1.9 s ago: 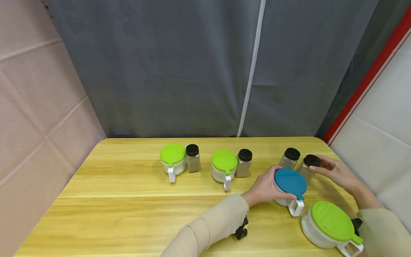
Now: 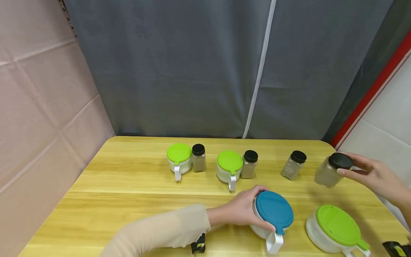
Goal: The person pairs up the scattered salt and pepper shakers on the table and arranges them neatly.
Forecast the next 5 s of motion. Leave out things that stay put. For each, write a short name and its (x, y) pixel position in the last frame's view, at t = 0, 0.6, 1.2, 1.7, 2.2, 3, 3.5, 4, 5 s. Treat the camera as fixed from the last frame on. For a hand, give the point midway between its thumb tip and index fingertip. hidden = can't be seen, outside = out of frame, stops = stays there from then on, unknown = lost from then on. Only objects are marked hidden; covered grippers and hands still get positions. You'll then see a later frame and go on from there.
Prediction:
blue-lidded seasoning jar with white handle: (272, 216) (245, 216) (223, 214) (201, 206) (182, 201) (169, 196) stops
glass shaker with black cap: (333, 171) (321, 173) (283, 188) (259, 201) (248, 204) (226, 206) (210, 201) (201, 195) (193, 194)
left hand: (272, 209) (245, 211) (223, 210) (200, 203) (180, 197) (167, 193) (164, 190) (165, 189) unknown
right hand: (344, 162) (332, 165) (290, 182) (264, 195) (252, 199) (227, 202) (209, 196) (200, 190) (190, 189)

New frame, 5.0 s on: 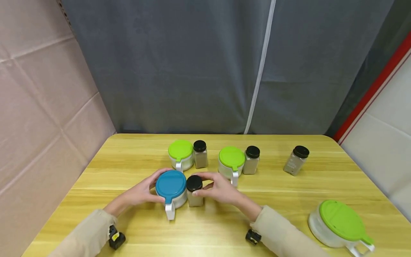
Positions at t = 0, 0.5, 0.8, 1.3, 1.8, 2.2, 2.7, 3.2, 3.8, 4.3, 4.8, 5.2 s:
right hand: (192, 186) (192, 185) (195, 184) (216, 179) (246, 173) (278, 167) (318, 167) (341, 162) (351, 166) (349, 168) (342, 163) (333, 161)

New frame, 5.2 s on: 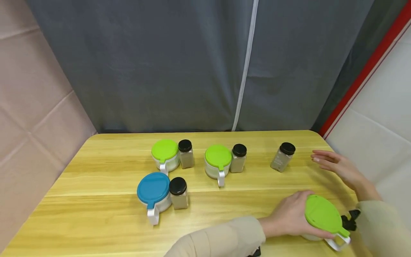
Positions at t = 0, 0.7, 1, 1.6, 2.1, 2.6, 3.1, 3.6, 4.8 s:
green-lidded seasoning jar with white handle: (320, 218) (302, 225) (296, 230) (277, 236) (254, 231) (237, 226) (230, 225) (226, 223) (224, 212)
glass shaker with black cap: (283, 157) (283, 157) (283, 157) (283, 158) (283, 158) (283, 159) (280, 165) (269, 180) (255, 196)
left hand: (325, 216) (306, 221) (301, 224) (282, 233) (259, 228) (241, 223) (233, 220) (229, 218) (221, 204)
right hand: (318, 157) (300, 152) (296, 151) (291, 151) (290, 150) (290, 152) (288, 157) (276, 173) (259, 190)

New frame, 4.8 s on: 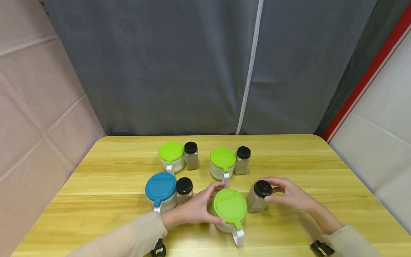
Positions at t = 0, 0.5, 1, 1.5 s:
green-lidded seasoning jar with white handle: (229, 211) (230, 205) (228, 203) (228, 201)
left hand: (226, 204) (223, 200) (222, 196) (221, 194)
right hand: (263, 191) (256, 190) (254, 189) (253, 188)

